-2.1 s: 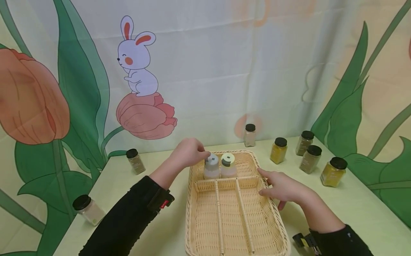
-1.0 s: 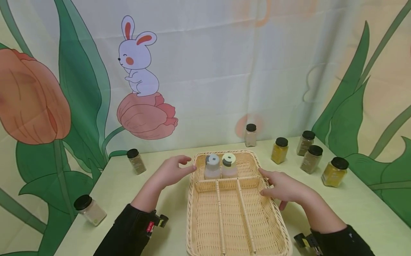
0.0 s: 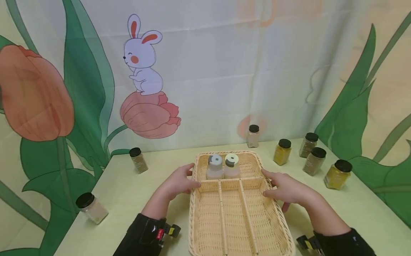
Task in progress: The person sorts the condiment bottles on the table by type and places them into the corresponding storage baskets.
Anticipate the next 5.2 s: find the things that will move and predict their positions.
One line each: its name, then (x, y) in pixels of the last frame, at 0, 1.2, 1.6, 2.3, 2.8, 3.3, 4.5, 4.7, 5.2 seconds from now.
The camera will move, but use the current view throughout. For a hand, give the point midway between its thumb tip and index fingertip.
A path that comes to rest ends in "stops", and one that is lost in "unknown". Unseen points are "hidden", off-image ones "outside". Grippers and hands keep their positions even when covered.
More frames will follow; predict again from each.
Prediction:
right hand: (259, 179) (260, 174) (266, 169) (286, 153) (311, 146) (326, 153) (334, 160) stops

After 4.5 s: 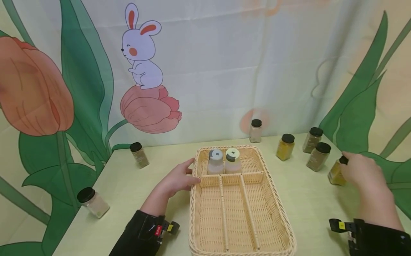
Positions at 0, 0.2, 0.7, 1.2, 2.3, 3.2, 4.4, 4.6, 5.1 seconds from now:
yellow spice jar with black lid: (338, 172) (338, 172) (337, 173) (336, 170) (319, 163) (302, 161) (265, 165) (262, 166) (259, 174)
right hand: (339, 156) (338, 156) (337, 157) (335, 153) (315, 149) (300, 148) (262, 152) (258, 155) (254, 162)

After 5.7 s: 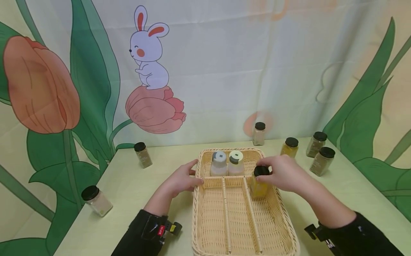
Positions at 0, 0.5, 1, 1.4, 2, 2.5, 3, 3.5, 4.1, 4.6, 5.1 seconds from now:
yellow spice jar with black lid: (290, 148) (290, 148) (290, 148) (290, 148) (290, 148) (290, 148) (290, 148) (290, 148) (290, 148) (290, 148) (284, 155)
right hand: (254, 172) (252, 174) (249, 175) (248, 176) (254, 158) (266, 137) (277, 130) (277, 132) (277, 138) (278, 143) (281, 143)

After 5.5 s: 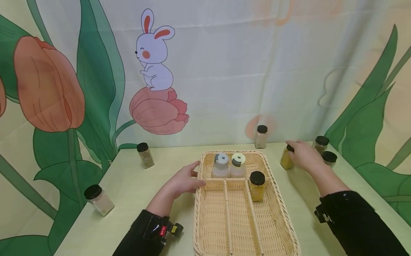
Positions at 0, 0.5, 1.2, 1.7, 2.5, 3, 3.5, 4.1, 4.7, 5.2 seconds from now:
yellow spice jar with black lid: (288, 158) (289, 160) (290, 156) (290, 155) (286, 157) (286, 161) (284, 166) (280, 179) (269, 187) (264, 190)
right hand: (284, 145) (282, 147) (283, 143) (286, 144) (282, 147) (281, 151) (280, 157) (276, 170) (268, 177) (263, 183)

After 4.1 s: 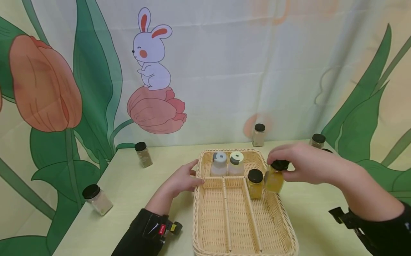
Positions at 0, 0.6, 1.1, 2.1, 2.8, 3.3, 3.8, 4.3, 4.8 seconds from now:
yellow spice jar with black lid: (276, 176) (267, 184) (262, 188) (259, 196) stops
right hand: (273, 168) (265, 175) (260, 181) (258, 192) (255, 193) (253, 193) (251, 188) (251, 169) (268, 144)

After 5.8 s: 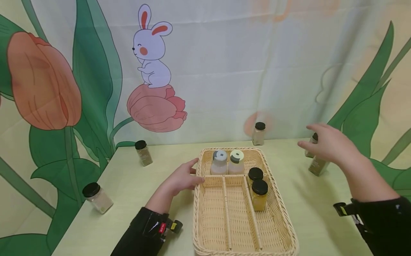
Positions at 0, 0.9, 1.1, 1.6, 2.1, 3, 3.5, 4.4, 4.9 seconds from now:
brown spice jar with black lid: (318, 166) (318, 166) (318, 166) (319, 162) (319, 162) (319, 162) (317, 161) (310, 154) (306, 148)
right hand: (297, 134) (314, 141) (314, 144) (313, 148) (314, 149) (314, 149) (313, 148) (304, 141) (299, 135)

